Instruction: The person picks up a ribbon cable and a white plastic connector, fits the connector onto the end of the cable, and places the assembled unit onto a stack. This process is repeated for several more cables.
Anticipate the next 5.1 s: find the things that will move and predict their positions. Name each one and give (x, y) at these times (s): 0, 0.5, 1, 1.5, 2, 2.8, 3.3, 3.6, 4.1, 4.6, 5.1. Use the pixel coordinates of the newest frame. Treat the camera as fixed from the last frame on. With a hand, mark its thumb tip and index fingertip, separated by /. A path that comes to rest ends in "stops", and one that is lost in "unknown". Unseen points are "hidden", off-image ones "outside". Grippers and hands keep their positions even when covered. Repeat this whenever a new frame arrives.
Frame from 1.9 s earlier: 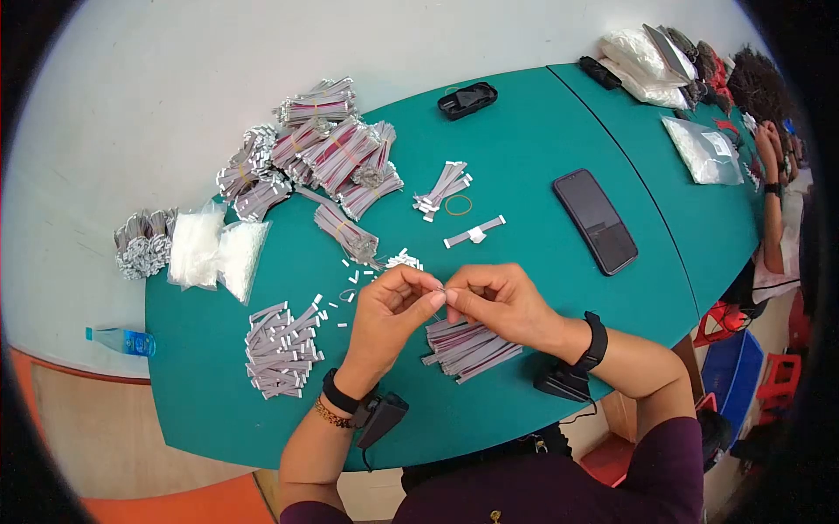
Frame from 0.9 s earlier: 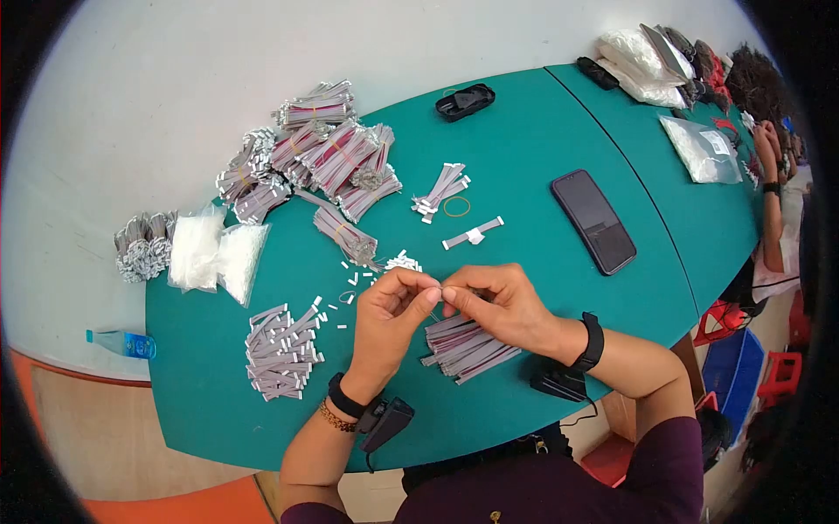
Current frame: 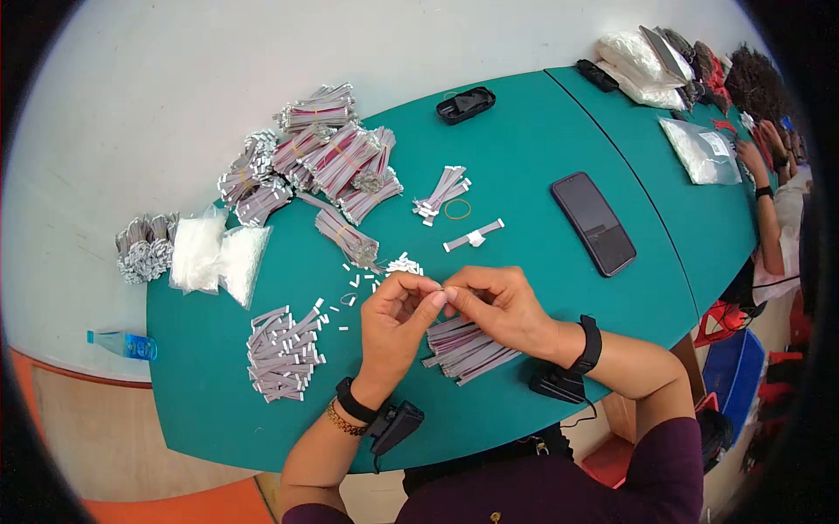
grey ribbon cable: (455, 295) (456, 299) (448, 299) (455, 296) (453, 296) (455, 295) (456, 295) (455, 295) (454, 300) (457, 316) (454, 311)

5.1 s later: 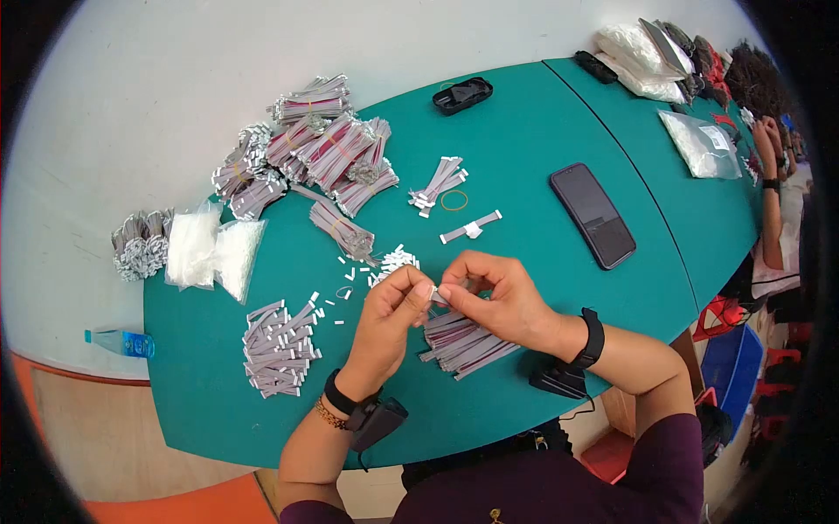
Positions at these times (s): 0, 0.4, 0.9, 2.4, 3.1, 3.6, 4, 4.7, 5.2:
grey ribbon cable: (451, 304) (451, 296) (435, 292) (267, 338) hidden hidden hidden hidden hidden
small white plastic connector: (434, 292) (437, 291) (419, 284) hidden hidden hidden hidden hidden hidden
grey ribbon cable: hidden hidden hidden (451, 321) (439, 304) (431, 263) (434, 275) (436, 285) (437, 291)
left hand: (426, 282)/(430, 298) (433, 287)/(430, 300) (418, 280)/(415, 294) (260, 333)/(251, 330) (380, 296)/(376, 291) (397, 258)/(402, 256) (411, 272)/(411, 267) (414, 275)/(418, 270) (418, 278)/(419, 273)
right hand: (444, 294)/(449, 292) (444, 294)/(452, 295) (442, 291)/(448, 297) (461, 318)/(462, 310) (454, 306)/(460, 301) (436, 261)/(428, 264) (436, 275)/(435, 279) (436, 283)/(434, 288) (435, 287)/(433, 292)

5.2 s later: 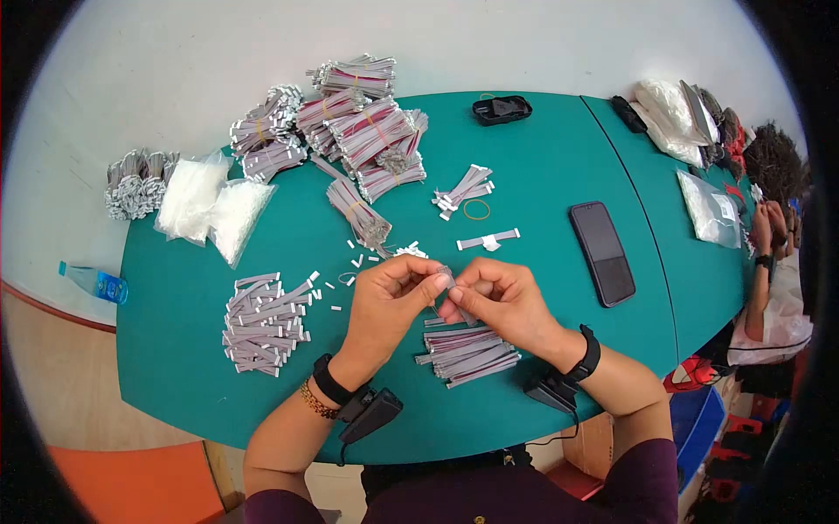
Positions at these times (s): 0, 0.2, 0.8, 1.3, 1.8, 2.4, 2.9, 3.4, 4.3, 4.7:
grey ribbon cable: (459, 296) (459, 297) (465, 300) (462, 295) (473, 280) (478, 278) stops
left hand: (444, 279)/(444, 275) (443, 279)/(443, 275) (445, 282)/(449, 280) (445, 281)/(447, 280) (446, 282)/(450, 279) (433, 276)/(448, 262) (433, 278)/(445, 264) (443, 284)/(448, 271) (452, 295)/(451, 289) (451, 293)/(456, 282)
right hand: (457, 292)/(453, 296) (457, 294)/(453, 297) (458, 289)/(454, 294) (456, 289)/(452, 294) (463, 283)/(460, 290) (467, 280)/(466, 286) stops

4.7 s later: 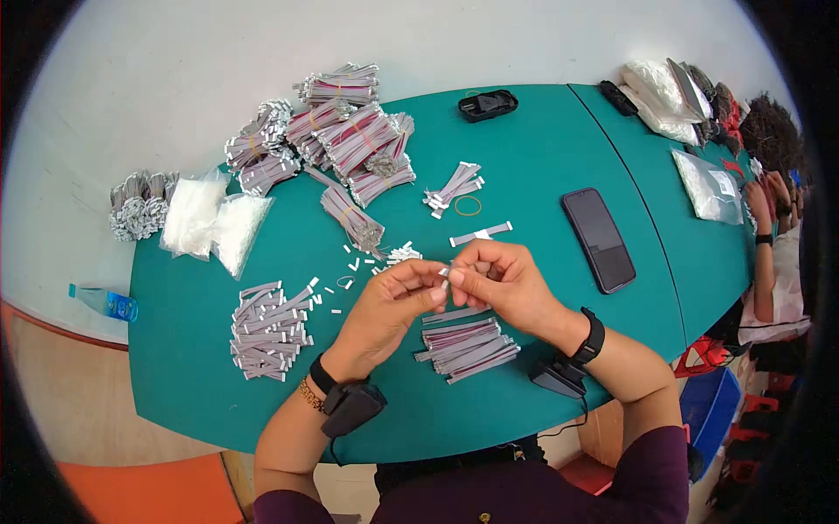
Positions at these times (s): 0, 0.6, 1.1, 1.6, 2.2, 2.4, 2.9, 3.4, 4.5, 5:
left hand: (440, 288)/(445, 278) (425, 280)/(436, 269) (429, 284)/(440, 272) stops

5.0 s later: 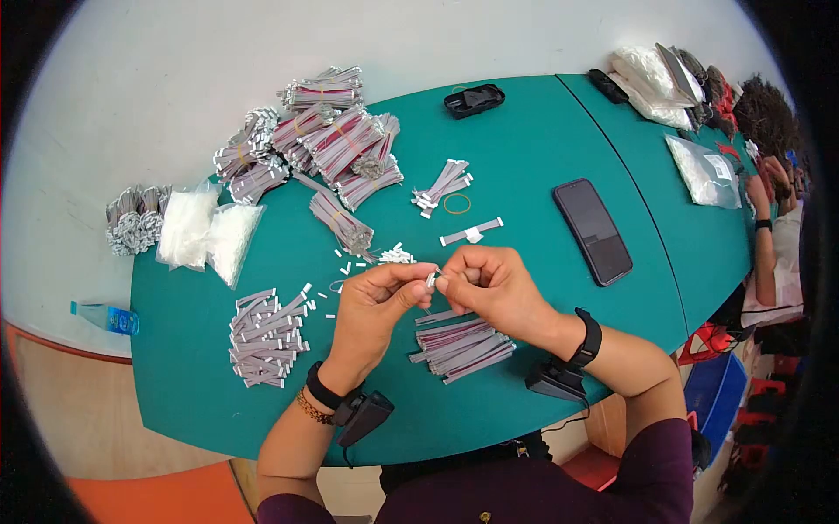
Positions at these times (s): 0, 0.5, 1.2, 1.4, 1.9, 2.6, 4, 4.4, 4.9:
grey ribbon cable: (460, 276) (463, 283) (462, 279) (461, 276) (458, 276) (458, 281) (453, 283) (450, 278) (441, 291)
left hand: (425, 286)/(432, 268) (426, 288)/(433, 271) (428, 286)/(432, 268) (426, 286)/(431, 267) (423, 288)/(427, 267) (426, 291)/(429, 272) (422, 282)/(423, 274) (424, 277)/(429, 278) (418, 278)/(423, 290)

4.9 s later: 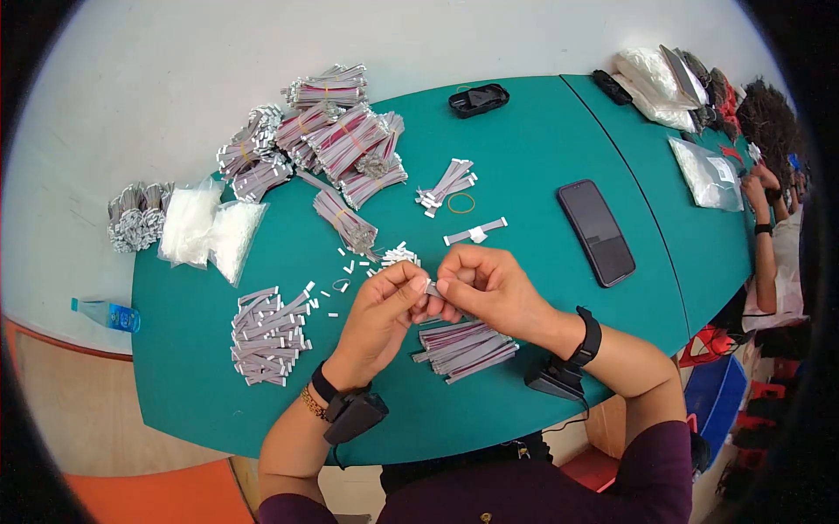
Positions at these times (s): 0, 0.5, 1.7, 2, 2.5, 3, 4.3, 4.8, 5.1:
left hand: (423, 277)/(428, 289) (423, 277)/(426, 292) (424, 280)/(427, 295) (425, 281)/(425, 295) (429, 283)/(425, 293) (426, 282)/(425, 291) (424, 278)/(423, 270) (425, 280)/(425, 274) (425, 278)/(425, 277)

